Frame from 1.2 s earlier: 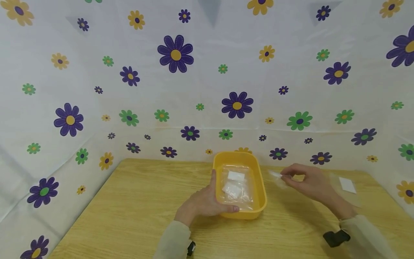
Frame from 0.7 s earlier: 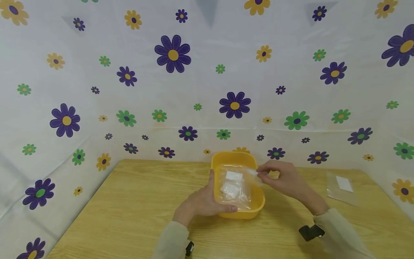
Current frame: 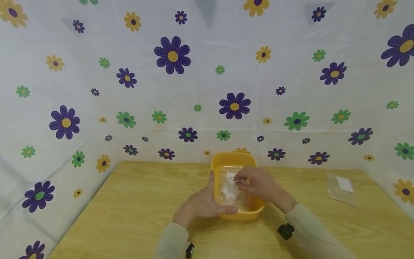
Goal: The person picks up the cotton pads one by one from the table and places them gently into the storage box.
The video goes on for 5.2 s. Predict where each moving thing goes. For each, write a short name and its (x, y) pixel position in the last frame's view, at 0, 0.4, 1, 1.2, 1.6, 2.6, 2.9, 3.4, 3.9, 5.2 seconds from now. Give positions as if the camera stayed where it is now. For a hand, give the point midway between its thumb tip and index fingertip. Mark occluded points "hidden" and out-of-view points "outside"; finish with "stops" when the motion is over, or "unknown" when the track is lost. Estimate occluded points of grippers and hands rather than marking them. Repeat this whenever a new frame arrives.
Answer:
right hand: (236, 182) (232, 192) (230, 194) (231, 193) (237, 182) (303, 176) (319, 178) (335, 179) (338, 183) (336, 189)

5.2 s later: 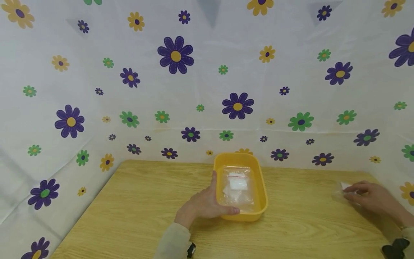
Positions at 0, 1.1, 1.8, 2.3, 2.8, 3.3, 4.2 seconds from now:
cotton pad in clear plastic bag: (344, 189) (320, 180) (277, 174) (248, 179) (235, 185) (232, 187) (238, 186)
right hand: (341, 190) (322, 183) (282, 178) (252, 181) (239, 187) (233, 188) (249, 180)

